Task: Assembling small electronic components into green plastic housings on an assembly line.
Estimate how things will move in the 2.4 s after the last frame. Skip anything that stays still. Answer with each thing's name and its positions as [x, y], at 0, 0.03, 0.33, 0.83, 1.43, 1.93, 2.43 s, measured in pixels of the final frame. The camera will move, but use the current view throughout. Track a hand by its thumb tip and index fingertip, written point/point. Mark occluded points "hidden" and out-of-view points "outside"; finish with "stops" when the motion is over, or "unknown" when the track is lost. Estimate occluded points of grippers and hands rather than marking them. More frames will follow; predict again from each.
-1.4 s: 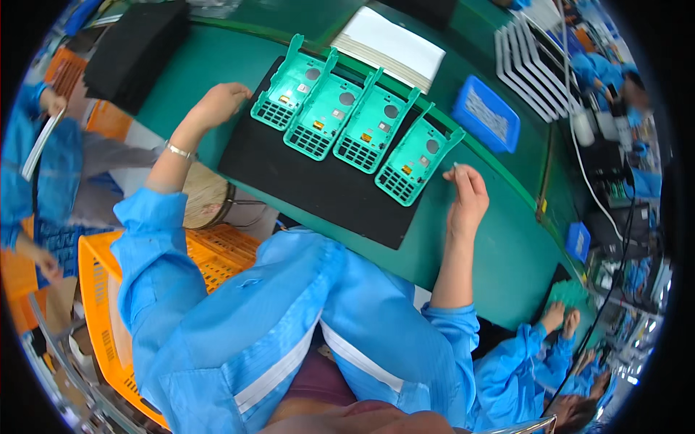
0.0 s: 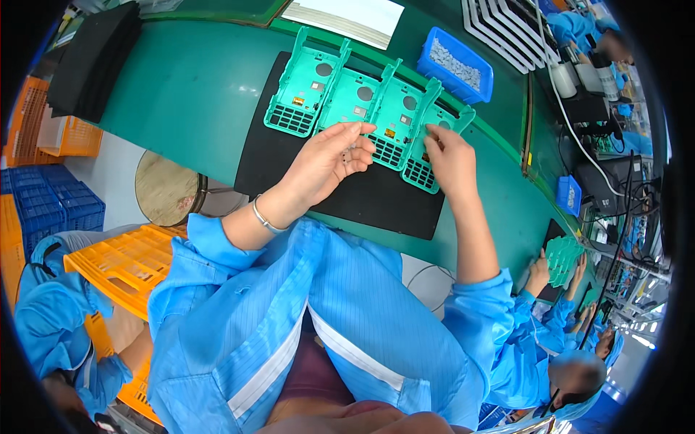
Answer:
left hand: [354, 126]/[373, 129] [352, 125]/[372, 128] [341, 114]/[369, 120] [351, 124]/[378, 122] [347, 133]/[362, 127] [317, 123]/[334, 117] [313, 126]/[323, 113]
right hand: [429, 139]/[428, 131] [429, 144]/[427, 132] [432, 150]/[425, 133] [366, 141]/[373, 141] [398, 110]/[398, 113] [393, 108]/[394, 111] [390, 113]/[394, 102]

